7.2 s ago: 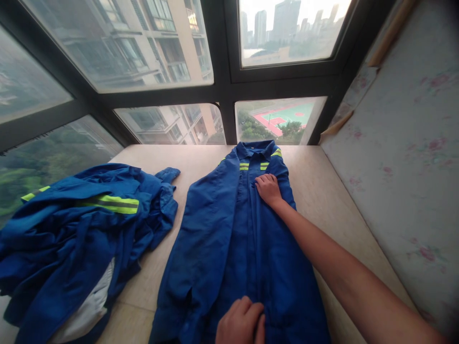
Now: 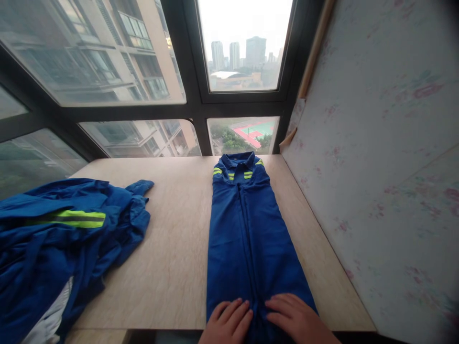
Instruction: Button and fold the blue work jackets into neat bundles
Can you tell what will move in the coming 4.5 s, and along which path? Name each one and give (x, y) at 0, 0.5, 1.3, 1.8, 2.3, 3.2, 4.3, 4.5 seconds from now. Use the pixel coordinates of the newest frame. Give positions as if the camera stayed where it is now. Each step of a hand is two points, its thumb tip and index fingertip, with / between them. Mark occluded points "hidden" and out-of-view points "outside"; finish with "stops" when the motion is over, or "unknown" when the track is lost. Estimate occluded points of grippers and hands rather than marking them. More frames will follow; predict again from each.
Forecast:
blue work jacket with reflective stripes: (251, 244) (250, 238) (248, 221) (248, 219) (248, 219) (254, 243) (243, 223) (243, 222)
left hand: (247, 329)/(254, 315) (250, 219)/(249, 204) (239, 198)/(235, 187) (241, 194)/(237, 183) (241, 195)/(236, 185) (253, 236)/(254, 220) (209, 224)/(219, 229) (205, 224)/(217, 226)
right hand: (276, 331)/(263, 317) (249, 205)/(241, 198) (253, 175)/(249, 169) (243, 178)/(237, 171) (236, 179)/(230, 174) (257, 335)/(246, 328) (229, 186)/(230, 179) (247, 188)/(246, 181)

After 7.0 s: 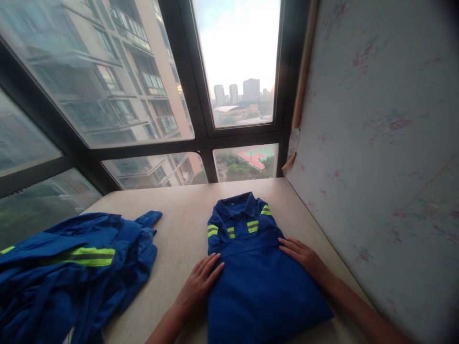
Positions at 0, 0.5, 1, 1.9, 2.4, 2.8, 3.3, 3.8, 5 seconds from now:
blue work jacket with reflective stripes: (257, 272) (256, 269) (245, 235) (254, 229) (254, 230) (254, 229) (261, 225) (271, 201) (271, 193)
right hand: (290, 255)/(278, 248) (292, 255)/(280, 250) (280, 225)/(279, 228) (290, 222)/(289, 235) (288, 221)/(286, 226) (241, 250)/(241, 235) (251, 242)/(250, 231) (263, 211)/(262, 205) (272, 217)/(270, 210)

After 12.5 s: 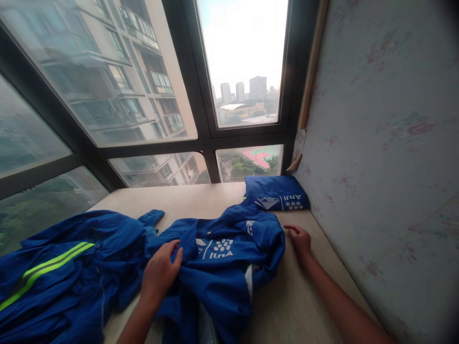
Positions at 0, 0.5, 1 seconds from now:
left hand: (180, 249)/(179, 241) (162, 249)/(162, 244) (166, 259)/(167, 247)
right hand: (291, 230)/(285, 227) (263, 212)/(259, 209) (257, 226)/(253, 216)

